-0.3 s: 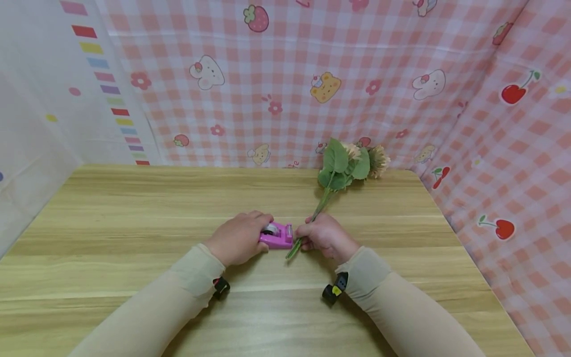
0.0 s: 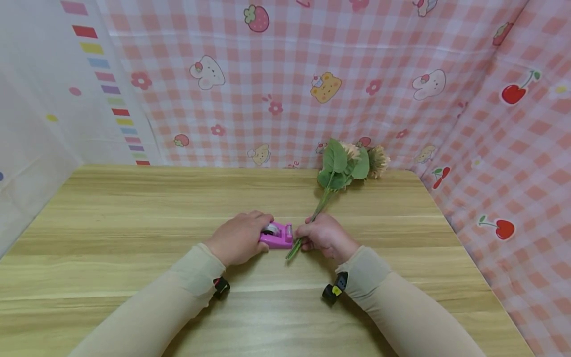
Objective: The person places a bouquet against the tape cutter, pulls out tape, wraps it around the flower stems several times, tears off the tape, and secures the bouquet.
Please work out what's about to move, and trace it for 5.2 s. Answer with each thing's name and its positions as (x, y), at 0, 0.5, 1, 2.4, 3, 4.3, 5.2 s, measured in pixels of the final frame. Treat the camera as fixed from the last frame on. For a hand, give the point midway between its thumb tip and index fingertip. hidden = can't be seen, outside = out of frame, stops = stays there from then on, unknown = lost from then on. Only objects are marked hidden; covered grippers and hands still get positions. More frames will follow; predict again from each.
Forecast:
artificial flower bouquet: (335, 183) (335, 183) (334, 183) (333, 183) (336, 185) (347, 185) (348, 186)
right hand: (297, 230) (298, 230) (297, 231) (298, 233) (301, 227) (310, 209) (310, 209)

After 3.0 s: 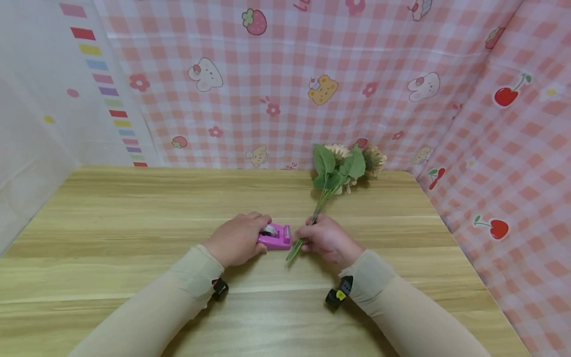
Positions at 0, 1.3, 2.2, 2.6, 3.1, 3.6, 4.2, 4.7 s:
artificial flower bouquet: (333, 185) (344, 185) (345, 187) (347, 189) (344, 191) (328, 197) (303, 204) (289, 198)
right hand: (299, 227) (308, 210) (308, 209) (307, 210) (304, 223) (308, 252) (318, 272) (328, 254)

